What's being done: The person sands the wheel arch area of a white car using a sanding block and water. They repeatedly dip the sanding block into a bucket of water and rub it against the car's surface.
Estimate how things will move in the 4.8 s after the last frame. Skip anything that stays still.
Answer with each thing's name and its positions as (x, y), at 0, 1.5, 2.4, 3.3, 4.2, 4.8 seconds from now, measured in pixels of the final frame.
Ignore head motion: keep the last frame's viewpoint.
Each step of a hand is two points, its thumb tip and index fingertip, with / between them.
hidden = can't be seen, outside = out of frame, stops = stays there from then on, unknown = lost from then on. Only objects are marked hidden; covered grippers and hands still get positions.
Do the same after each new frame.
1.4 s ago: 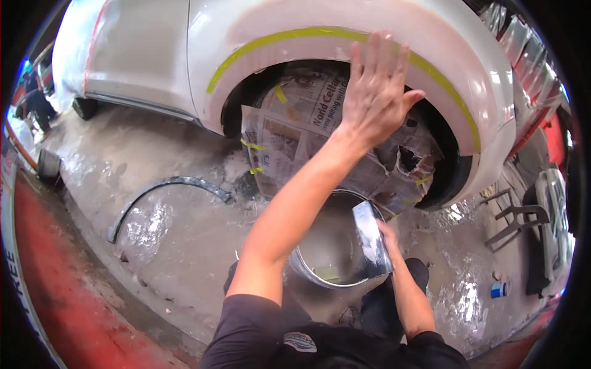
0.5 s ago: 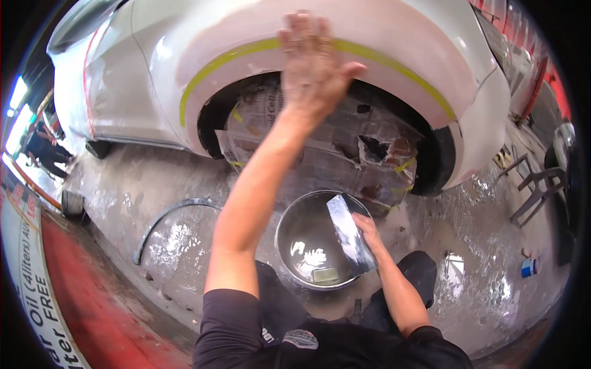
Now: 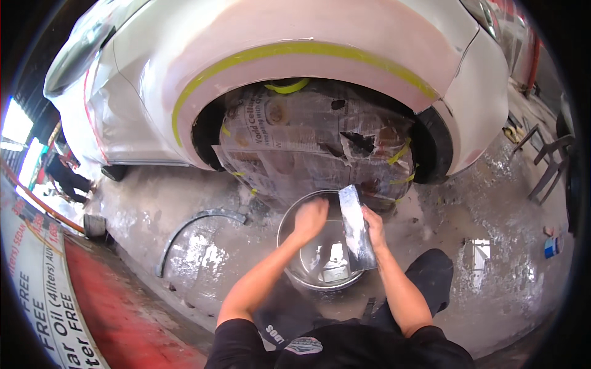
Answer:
long black and tan sanding block: (356, 228) (345, 235) (341, 234) (420, 147) (435, 70) (435, 55)
left hand: (330, 207)/(325, 211) (344, 189)/(338, 197) (330, 92)/(339, 57) (282, 204)/(278, 198) (288, 205)/(287, 211) (289, 206)/(287, 211)
right hand: (364, 210)/(352, 209) (345, 214)/(345, 208) (340, 215)/(339, 208) (413, 166)/(424, 136) (427, 83)/(418, 58) (423, 73)/(411, 45)

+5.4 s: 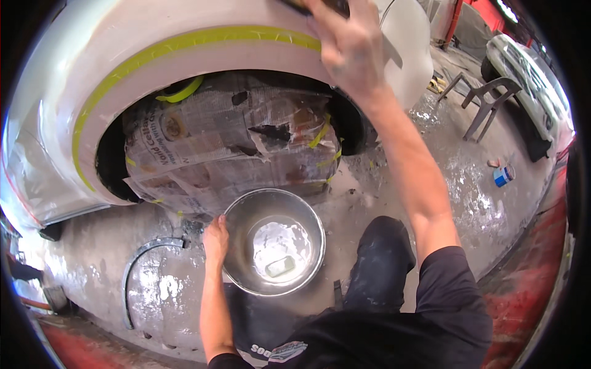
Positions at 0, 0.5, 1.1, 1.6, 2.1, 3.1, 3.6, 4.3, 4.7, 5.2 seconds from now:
long black and tan sanding block: (344, 11) (346, 45) (360, 63) (374, 38) (368, 43) (348, 11) (362, 59) (284, 245) (288, 238) (282, 239)
left hand: (222, 218)/(222, 220) (220, 217)/(219, 219) (220, 217)/(220, 219) (220, 216)/(219, 218) (220, 216)/(218, 218) (221, 216)/(220, 220) (220, 216)/(218, 218) (259, 55)/outside (370, 110)/(374, 61) (285, 63)/(270, 12)
right hand: (319, 31)/(302, 3) (337, 58)/(321, 36) (348, 75)/(340, 54) (359, 57)/(354, 30) (357, 58)/(350, 31) (318, 24)/outside (350, 69)/(343, 44) (280, 230)/(270, 220) (287, 215)/(274, 221) (280, 217)/(266, 219)

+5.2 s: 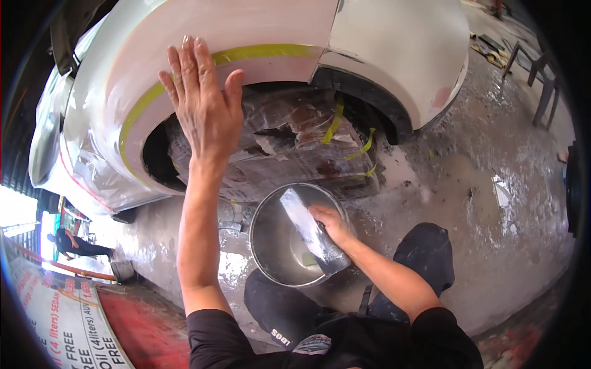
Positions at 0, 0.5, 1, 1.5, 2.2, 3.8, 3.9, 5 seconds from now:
long black and tan sanding block: (314, 232) (325, 240) (314, 230) (320, 219) outside (180, 53) (185, 61) (138, 71)
left hand: (252, 72)/(212, 37) (383, 191)/(396, 164) (322, 242)/(322, 237) (279, 216)/(276, 205) (271, 216)/(268, 207) (273, 213)/(273, 205) stops
right hand: (311, 210)/(303, 211) (319, 206)/(310, 210) (312, 208)/(305, 206) (316, 201)/(312, 193) (245, 10)/(210, 2) (191, 61)/(157, 73) (198, 68)/(164, 78) (155, 76)/(130, 92)

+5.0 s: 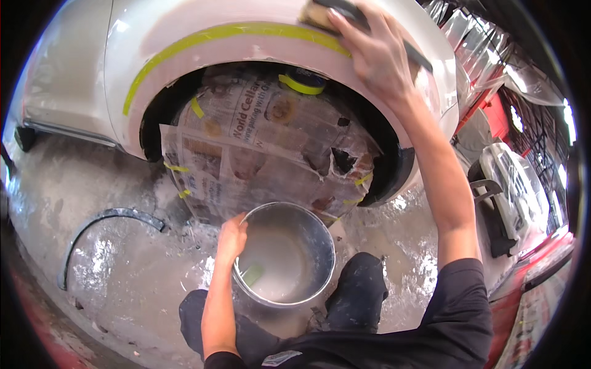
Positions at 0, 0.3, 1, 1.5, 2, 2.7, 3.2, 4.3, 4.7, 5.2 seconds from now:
long black and tan sanding block: (368, 31) (359, 27) (325, 7) (315, 15) (292, 15) (275, 15) (238, 2) (223, 19) (192, 16) (208, 24)
right hand: (354, 44)/(333, 21) (345, 40)/(326, 18) (313, 28)/(285, 6) (303, 28)/(270, 10) (280, 34)/(247, 17) (258, 36)/(226, 21) (237, 28)/(197, 17) (208, 43)/(184, 35) (178, 47)/(154, 41) (193, 44)/(164, 39)

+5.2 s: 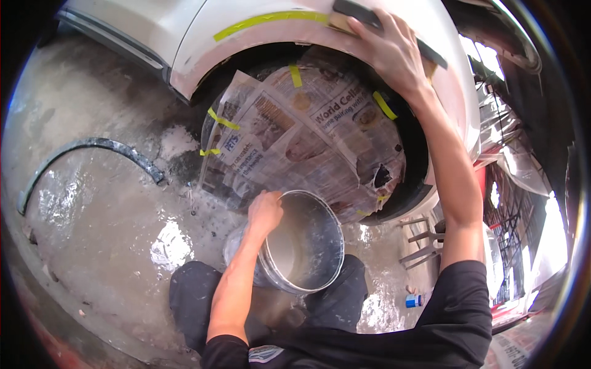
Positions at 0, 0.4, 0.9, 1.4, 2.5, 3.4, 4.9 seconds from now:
long black and tan sanding block: (388, 34) (410, 48) (416, 46) (429, 63) (318, 252) (317, 249) (309, 260)
left hand: (280, 204)/(282, 198) (278, 203)/(279, 197) (277, 203)/(279, 194) (276, 203)/(277, 194) (432, 126)/(437, 80) (296, 184)/(290, 181) (418, 216)/(437, 190)
right hand: (360, 34)/(344, 11) (387, 44)/(374, 20) (406, 51)/(392, 25) (412, 61)/(410, 40) (328, 237)/(311, 237) (328, 235)/(315, 232) (318, 230)/(306, 224)

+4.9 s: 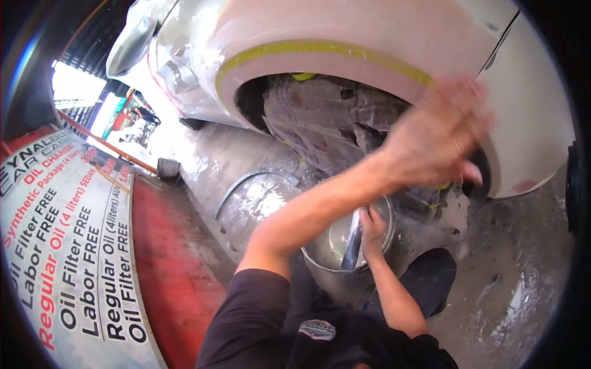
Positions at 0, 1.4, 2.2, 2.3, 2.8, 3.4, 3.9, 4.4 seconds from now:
long black and tan sanding block: (354, 240) (357, 227) (361, 228) (363, 231) (378, 237) (367, 227) (370, 198) (461, 146)
left hand: (468, 183)/(481, 110) (269, 47)/(234, 35) (324, 181)/(322, 169) (325, 188)/(325, 177) (347, 185)/(352, 174) (346, 185)/(354, 176) (345, 186)/(353, 178) (338, 182)/(345, 176)
right hand: (363, 210)/(362, 204) (365, 211)/(367, 200) (371, 209)/(367, 204) (373, 209)/(368, 208) (368, 216)/(374, 213) (352, 208)/(372, 201) (367, 208)/(377, 181) (448, 164)/(464, 131)

